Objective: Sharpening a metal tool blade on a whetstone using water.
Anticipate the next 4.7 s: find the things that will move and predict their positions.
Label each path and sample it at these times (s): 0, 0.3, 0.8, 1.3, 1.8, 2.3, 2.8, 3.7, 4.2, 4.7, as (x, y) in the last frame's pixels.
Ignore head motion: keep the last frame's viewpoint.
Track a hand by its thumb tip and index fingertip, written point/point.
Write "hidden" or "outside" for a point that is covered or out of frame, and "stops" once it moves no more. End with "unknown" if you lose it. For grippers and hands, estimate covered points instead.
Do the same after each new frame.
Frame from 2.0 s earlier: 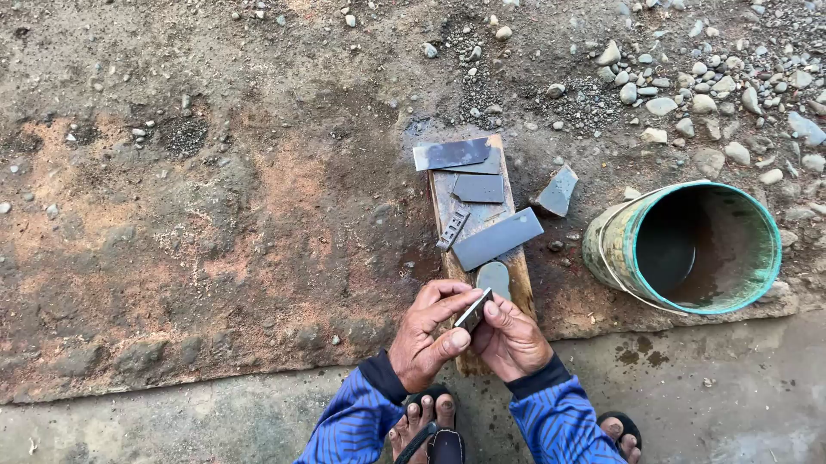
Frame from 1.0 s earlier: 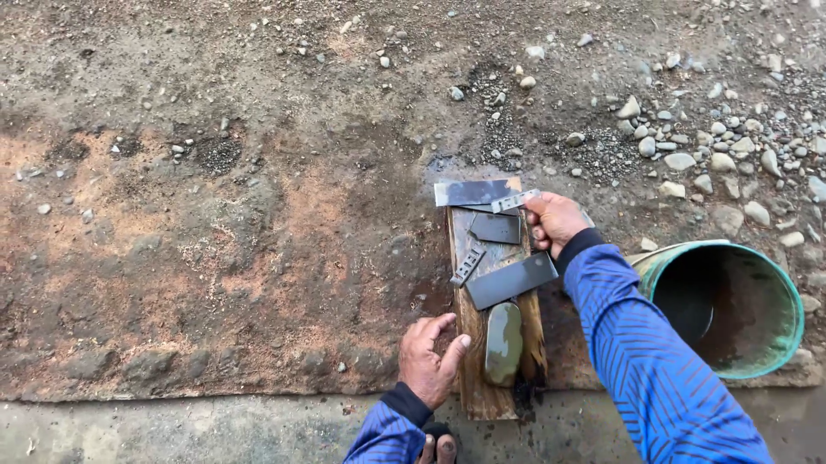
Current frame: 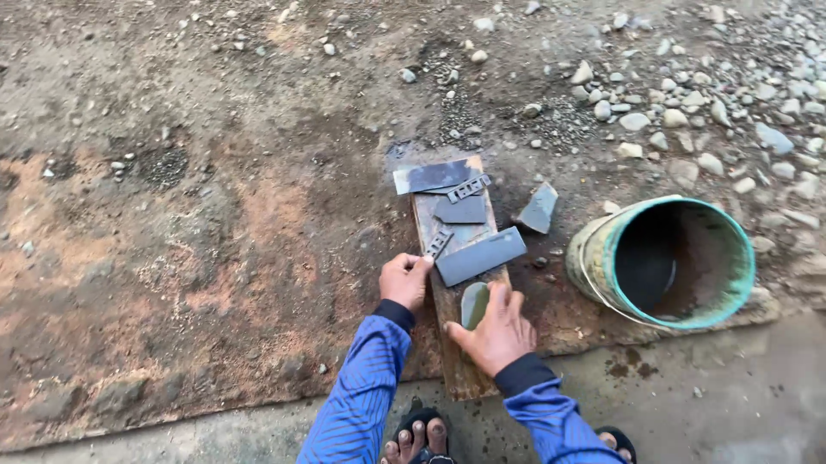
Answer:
slotted metal blade: (438, 245) (416, 244) (395, 283) (439, 283) (631, 262) (612, 244) (599, 233) (519, 293) (515, 300) (502, 289)
oval green sharpening stone: (475, 309) (556, 314) (564, 308) (569, 304) stops
gray rectangular whetstone: (481, 255) (481, 255) (481, 255) (493, 285) (515, 345) (504, 270) (499, 285) (507, 297) stops
left hand: (429, 257)/(424, 265) (407, 260)/(408, 269) (384, 302)/(386, 311) (425, 294)/(426, 304) (631, 273)/(612, 255) (542, 294)/(485, 263) (525, 294)/(475, 282) (495, 313)/(503, 321) (493, 311)/(501, 327) (487, 302)/(489, 313)
right hand: (449, 326)/(493, 287) (534, 326)/(572, 297) (513, 273)/(507, 227) (477, 301)/(515, 277) (637, 280)/(619, 252) (616, 255)/(609, 258) (595, 242)/(578, 249) (535, 292)/(532, 302) (522, 306)/(526, 320) (506, 301)/(512, 308)

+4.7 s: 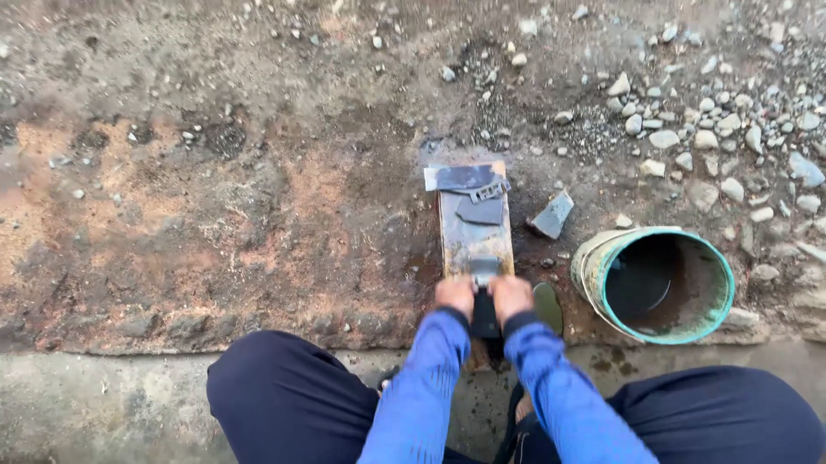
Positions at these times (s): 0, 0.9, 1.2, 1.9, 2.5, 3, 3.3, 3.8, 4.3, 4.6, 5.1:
slotted metal blade: (483, 277) (487, 317) (488, 313) (486, 307) (484, 300) (482, 268) (481, 262) (485, 306) (486, 306) (484, 283) (484, 298)
left hand: (472, 281)/(472, 290) (473, 304)/(474, 306) (474, 310)/(474, 312) (469, 300)/(474, 307) (472, 292)/(474, 298) (466, 264)/(472, 279) (468, 264)/(470, 275) (473, 308)/(472, 318) (470, 297)/(470, 305) (469, 279)/(470, 288) (469, 296)/(471, 302)
right hand: (489, 285)/(494, 290) (499, 306)/(498, 315) (498, 309)/(498, 321) (495, 305)/(496, 311) (496, 293)/(494, 301) (493, 268)/(491, 279) (490, 268)/(493, 275) (498, 306)/(497, 318) (499, 306)/(496, 311) (496, 285)/(496, 294) (495, 293)/(495, 308)

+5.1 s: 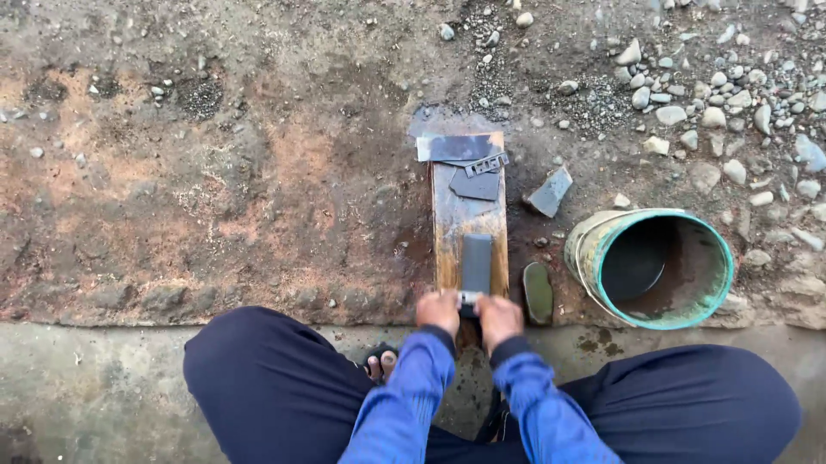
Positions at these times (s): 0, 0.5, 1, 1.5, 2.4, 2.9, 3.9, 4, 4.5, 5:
slotted metal blade: (469, 298) (467, 298) (468, 258) (465, 270) (467, 294) (464, 263) (465, 290) (464, 267) (467, 297) (469, 282)
left hand: (454, 295)/(456, 301) (450, 289)/(453, 297) (450, 257)/(448, 269) (447, 263)/(448, 272) (452, 295)/(449, 293) (447, 264)/(447, 277) (446, 288)/(447, 299) (447, 266)/(446, 278) (450, 291)/(452, 302) (455, 285)/(452, 288)
right hand: (480, 295)/(480, 309) (480, 294)/(480, 303) (479, 260)/(478, 269) (476, 272)/(477, 282) (477, 295)/(477, 304) (478, 270)/(480, 277) (476, 293)/(476, 303) (476, 271)/(473, 282) (480, 298)/(481, 310) (483, 278)/(480, 289)

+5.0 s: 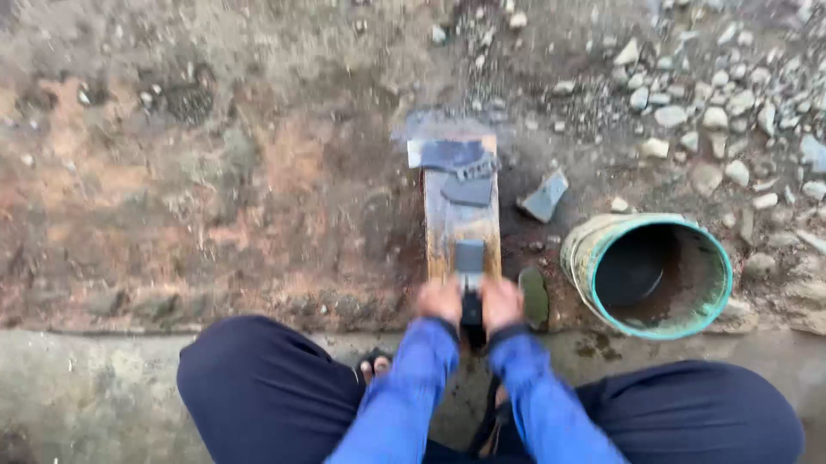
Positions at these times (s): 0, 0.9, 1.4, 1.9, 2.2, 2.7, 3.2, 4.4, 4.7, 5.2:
slotted metal blade: (470, 281) (468, 277) (469, 289) (471, 261) (470, 271) (470, 274) (472, 307) (475, 250) (474, 284) (475, 264)
left hand: (456, 284)/(453, 286) (459, 277)/(464, 287) (460, 289)/(455, 295) (462, 273)/(457, 280) (466, 275)/(457, 278) (464, 277)/(457, 284) (468, 301)/(463, 303) (466, 268)/(464, 278) (471, 281)/(460, 289) (464, 273)/(457, 280)
right hand: (484, 277)/(481, 288) (486, 278)/(484, 294) (482, 288)/(477, 298) (485, 265)/(480, 280) (482, 269)/(474, 279) (481, 278)/(471, 278) (485, 304)/(480, 308) (487, 259)/(479, 279) (486, 285)/(478, 288) (486, 266)/(480, 276)

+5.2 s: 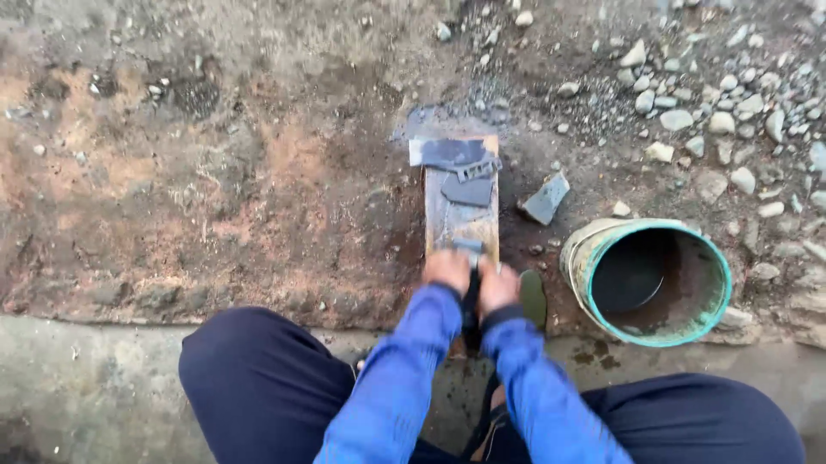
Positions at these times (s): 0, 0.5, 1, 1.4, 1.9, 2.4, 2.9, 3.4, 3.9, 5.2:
slotted metal blade: (474, 259) (470, 302) (475, 261) (476, 261) (473, 301) (475, 288) (475, 264) (472, 305) (473, 284) (472, 286)
left hand: (464, 268)/(457, 274) (462, 292)/(462, 303) (467, 255)/(459, 265) (469, 255)/(461, 264) (463, 292)/(461, 303) (468, 286)/(462, 291) (465, 257)/(462, 273) (470, 300)/(466, 303) (467, 279)/(456, 286) (464, 278)/(457, 287)
right hand: (484, 261)/(478, 271) (482, 296)/(477, 308) (484, 270)/(478, 284) (488, 261)/(483, 275) (486, 295)/(477, 305) (486, 283)/(475, 286) (486, 265)/(477, 279) (485, 298)/(477, 299) (485, 281)/(476, 291) (485, 283)/(479, 291)

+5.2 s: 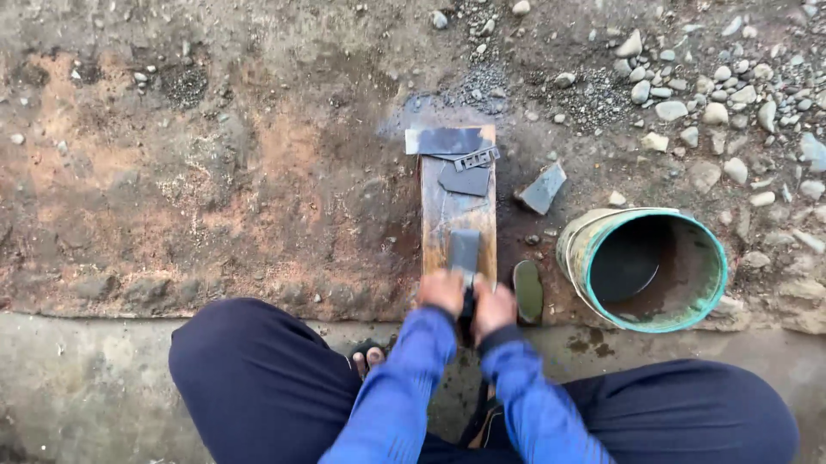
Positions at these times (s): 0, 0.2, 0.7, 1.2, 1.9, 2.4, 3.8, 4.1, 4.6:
slotted metal blade: (469, 280) (471, 256) (474, 267) (473, 289) (474, 288) (471, 250) (469, 250) (471, 259) (468, 253)
left hand: (460, 271)/(453, 281) (462, 255)/(456, 264) (467, 261)/(455, 262) (465, 280)/(458, 282) (467, 274)/(461, 282) (462, 254)/(455, 264) stops
right hand: (482, 276)/(475, 284) (483, 254)/(472, 266) (485, 273)/(478, 272) (482, 283)/(474, 283) (485, 282)/(475, 290) (482, 249)/(474, 260) (478, 260)/(475, 269) stops

